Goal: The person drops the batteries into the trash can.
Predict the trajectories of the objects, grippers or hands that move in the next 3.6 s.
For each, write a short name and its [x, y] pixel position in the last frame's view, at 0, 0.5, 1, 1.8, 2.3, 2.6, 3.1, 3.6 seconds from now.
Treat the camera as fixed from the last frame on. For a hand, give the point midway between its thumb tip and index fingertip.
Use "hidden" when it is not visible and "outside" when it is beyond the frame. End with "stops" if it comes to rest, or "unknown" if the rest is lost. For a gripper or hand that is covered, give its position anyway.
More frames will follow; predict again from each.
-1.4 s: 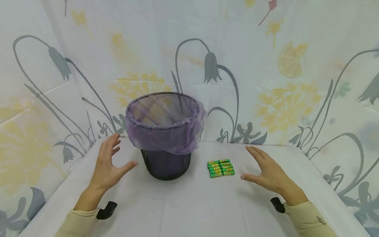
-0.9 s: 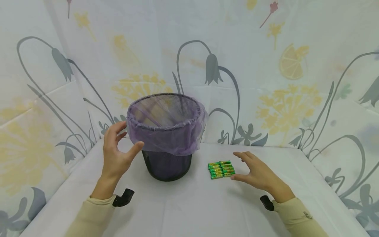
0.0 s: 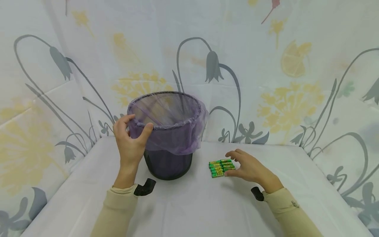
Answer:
green and yellow battery: [229, 172] [229, 172] [231, 174] [228, 176] [227, 170] [226, 151] [208, 111] [182, 101]
right hand: [226, 165] [227, 172] [229, 176] [229, 177] [229, 171] [227, 152] [210, 113] [186, 102]

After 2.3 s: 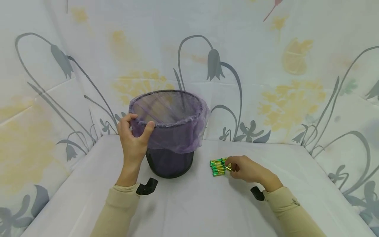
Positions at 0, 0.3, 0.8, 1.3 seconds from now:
green and yellow battery: [229, 169] [228, 149] [210, 109] [184, 99]
right hand: [230, 169] [228, 150] [212, 112] [187, 100]

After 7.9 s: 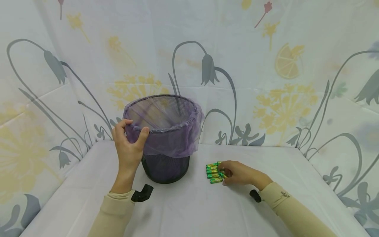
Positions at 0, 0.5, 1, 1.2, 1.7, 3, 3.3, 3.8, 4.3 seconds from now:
green and yellow battery: [223, 175] [222, 176] [223, 176] [222, 166] [212, 127] [164, 111] [163, 112] [163, 114] hidden
right hand: [222, 176] [223, 178] [223, 177] [223, 169] [213, 130] [165, 115] [164, 116] [163, 117] [162, 114]

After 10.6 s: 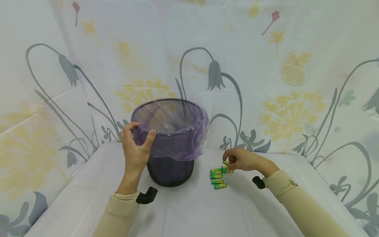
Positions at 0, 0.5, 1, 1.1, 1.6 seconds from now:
green and yellow battery: [226, 163] [218, 131] [192, 109] [187, 107] [170, 110]
right hand: [227, 165] [218, 133] [193, 112] [188, 111] [172, 114]

